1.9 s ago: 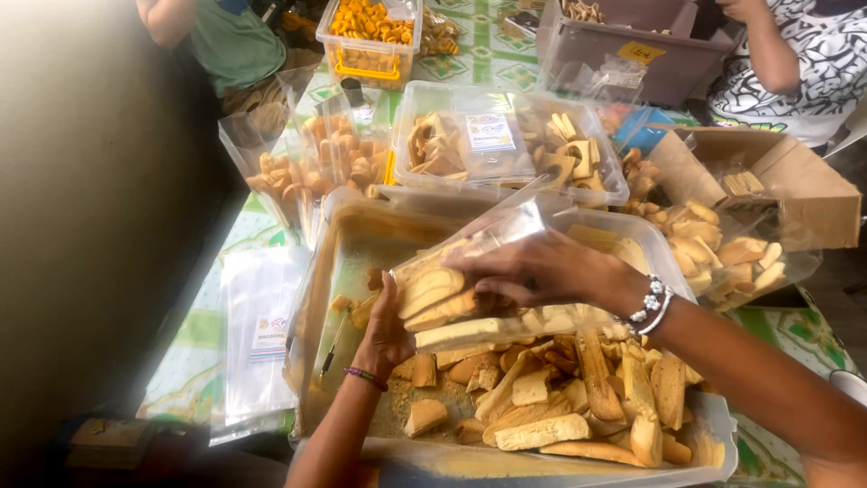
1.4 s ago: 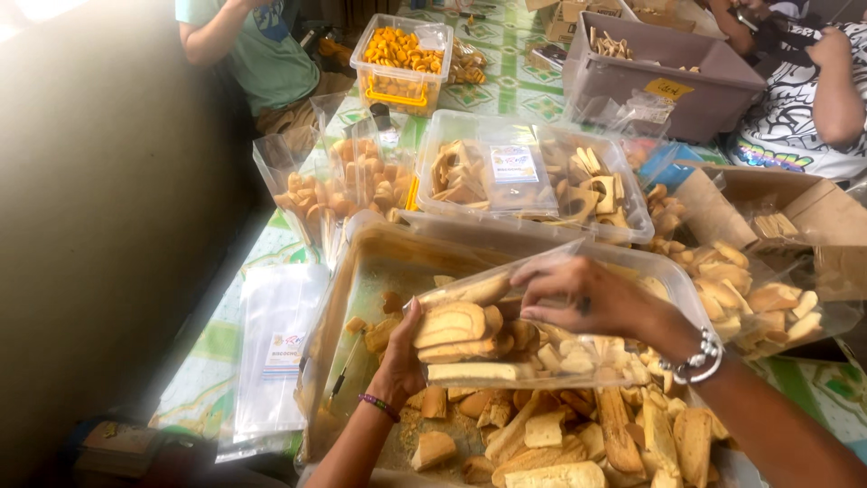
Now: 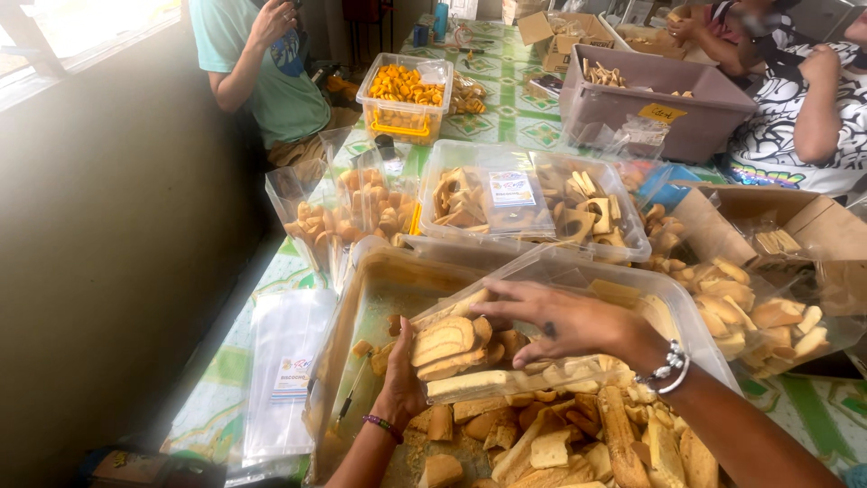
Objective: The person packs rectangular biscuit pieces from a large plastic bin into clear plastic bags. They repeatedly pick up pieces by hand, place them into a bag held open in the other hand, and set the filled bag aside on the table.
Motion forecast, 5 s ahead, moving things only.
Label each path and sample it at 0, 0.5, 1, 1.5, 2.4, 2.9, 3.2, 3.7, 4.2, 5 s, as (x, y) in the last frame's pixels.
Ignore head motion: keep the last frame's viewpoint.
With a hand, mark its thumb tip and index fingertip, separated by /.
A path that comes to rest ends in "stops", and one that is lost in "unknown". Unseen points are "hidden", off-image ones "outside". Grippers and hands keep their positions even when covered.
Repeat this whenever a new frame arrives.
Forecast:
right hand: (517, 368)/(471, 305) (496, 354)/(467, 308) (492, 346)/(471, 315) (493, 344)/(464, 304) (502, 352)/(473, 307) (504, 353)/(474, 309) (500, 351)/(468, 304) (504, 352)/(474, 308) (501, 357)/(469, 308) (500, 360)/(468, 309)

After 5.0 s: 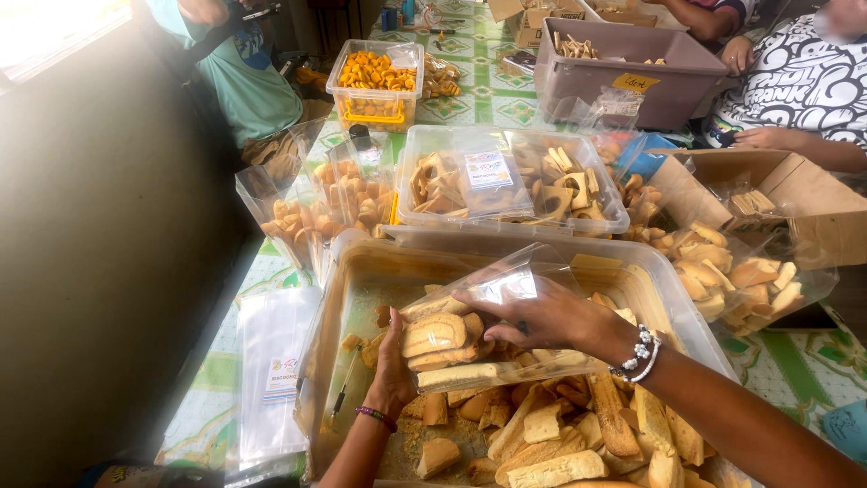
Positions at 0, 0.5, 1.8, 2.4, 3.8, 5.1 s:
right hand: (488, 341)/(454, 293) (488, 340)/(455, 292) (489, 343)/(454, 294) (487, 356)/(455, 295) (485, 353)/(453, 293) (487, 365)/(452, 295)

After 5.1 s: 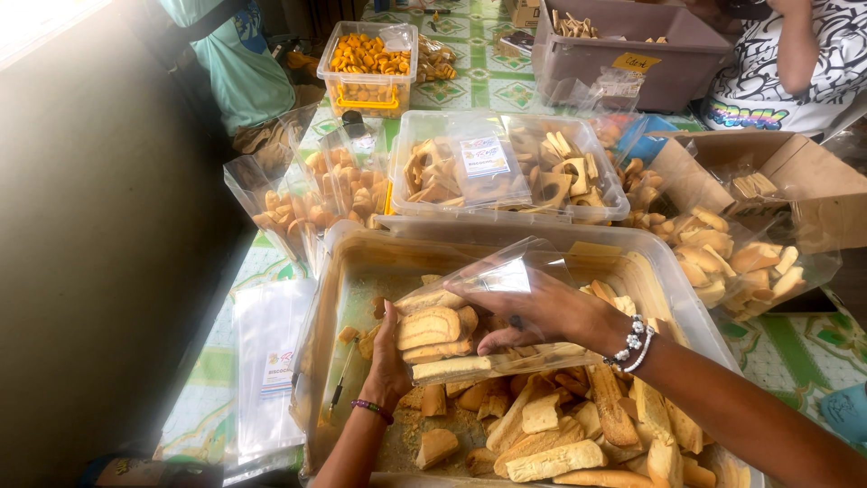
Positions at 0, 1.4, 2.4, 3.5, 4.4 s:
clear plastic bag of biscuits: (463, 324) (463, 328) (442, 331) (398, 296) (360, 264)
left hand: (388, 305)/(422, 310) (383, 308)/(421, 310) (364, 307)/(423, 299) (339, 313)/(391, 290) (311, 291)/(364, 259)
right hand: (483, 356)/(447, 286) (484, 353)/(430, 311) (483, 300)/(419, 291) (473, 258)/(460, 266) (378, 199)/(393, 201)

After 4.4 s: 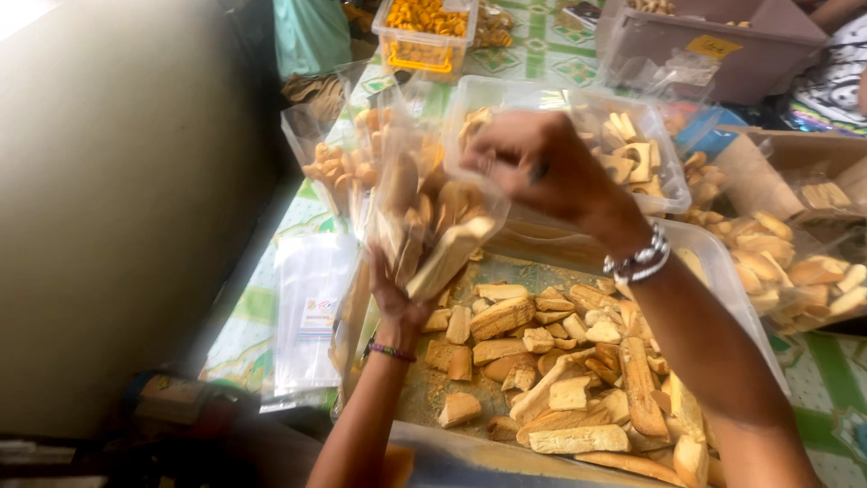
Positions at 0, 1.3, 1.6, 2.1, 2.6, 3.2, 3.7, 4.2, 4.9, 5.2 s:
clear plastic bag of biscuits: (428, 224) (359, 188) (342, 214) stops
clear plastic bag with label: (552, 143) (552, 143) (557, 146) (581, 127) (525, 264) (560, 254) (559, 259) (563, 264) (553, 275) (529, 272)
left hand: (366, 249)/(416, 224) (370, 193)/(340, 173) (531, 186)/(528, 166) (550, 141)/(525, 129) (498, 163)/(503, 122) (544, 265)/(549, 255) (534, 261)/(537, 251) (531, 267)/(533, 265) (529, 275)/(530, 272) (505, 270)/(504, 263)
right hand: (457, 159)/(470, 163) (430, 146)/(435, 138) (552, 170)/(589, 144) (603, 151)/(599, 128) (544, 297)/(527, 281) (572, 243)/(572, 249) (571, 251)/(573, 238) (563, 255)/(571, 253) (537, 287)/(543, 280) (548, 289)/(517, 287)

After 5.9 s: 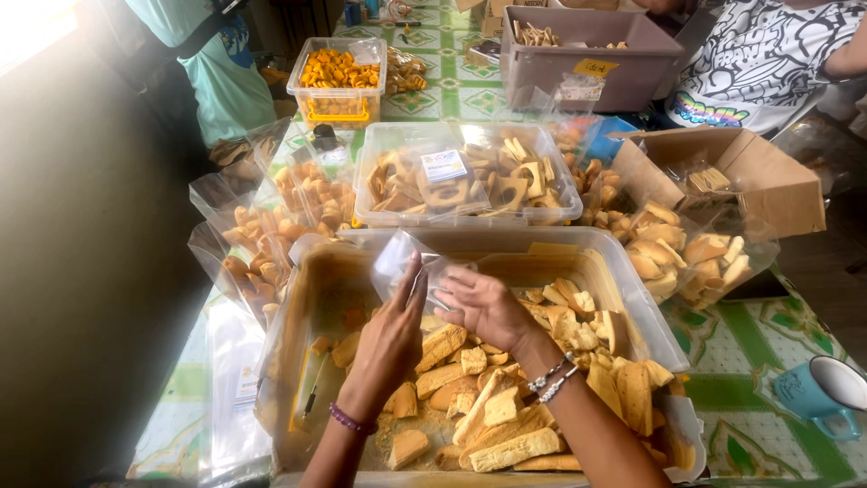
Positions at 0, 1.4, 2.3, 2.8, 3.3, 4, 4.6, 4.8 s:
clear plastic bag with label: (423, 281) (493, 318) (482, 337) (452, 321) (483, 348) (481, 318) (468, 321) (455, 311)
left hand: (389, 326)/(425, 275) (407, 269)/(388, 236) (402, 305)/(404, 296) (388, 298)/(389, 280) (399, 308)/(383, 269) (396, 303)/(401, 294) (390, 296)/(396, 289) (385, 301)/(379, 273)
right hand: (449, 286)/(443, 274) (426, 309)/(449, 242) (411, 358)/(423, 293) (437, 338)/(437, 324) (424, 365)/(433, 284) (411, 349)/(439, 278) (413, 342)/(423, 282) (429, 324)/(422, 296)

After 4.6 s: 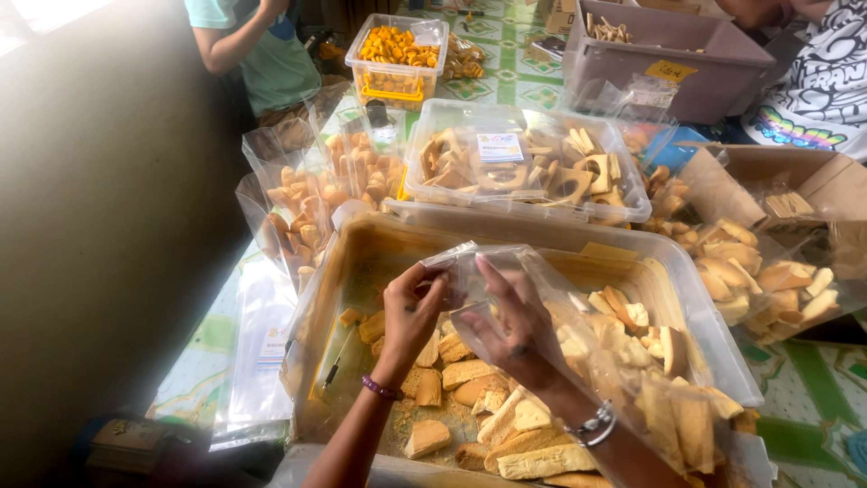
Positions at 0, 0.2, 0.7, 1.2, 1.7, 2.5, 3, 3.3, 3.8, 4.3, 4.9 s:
clear plastic bag with label: (522, 312) (511, 299) (530, 326) (534, 315) (566, 322) (456, 260) (392, 229) (428, 234) (417, 230) (410, 232) (397, 235)
long golden biscuit piece: hidden hidden hidden hidden (411, 344) (411, 344) (411, 344) (411, 344) (411, 344) (479, 290) (571, 217)
left hand: (444, 276)/(450, 271) (442, 278)/(438, 251) (449, 295)/(460, 252) (441, 271)/(444, 240) (486, 323)/(497, 240) (351, 239)/(383, 211) (288, 248)/(330, 223) (322, 246)/(362, 224) (311, 253)/(354, 231) (305, 261)/(356, 232) (287, 264)/(331, 230)
right hand: (463, 324)/(483, 265) (482, 308)/(476, 281) (457, 342)/(487, 259) (476, 307)/(486, 272) (487, 288)/(479, 276) (558, 261)/(564, 250) (584, 239)/(585, 240) (488, 338)/(478, 314) (464, 344)/(456, 325) (381, 361)/(375, 357) (627, 223)/(615, 194)

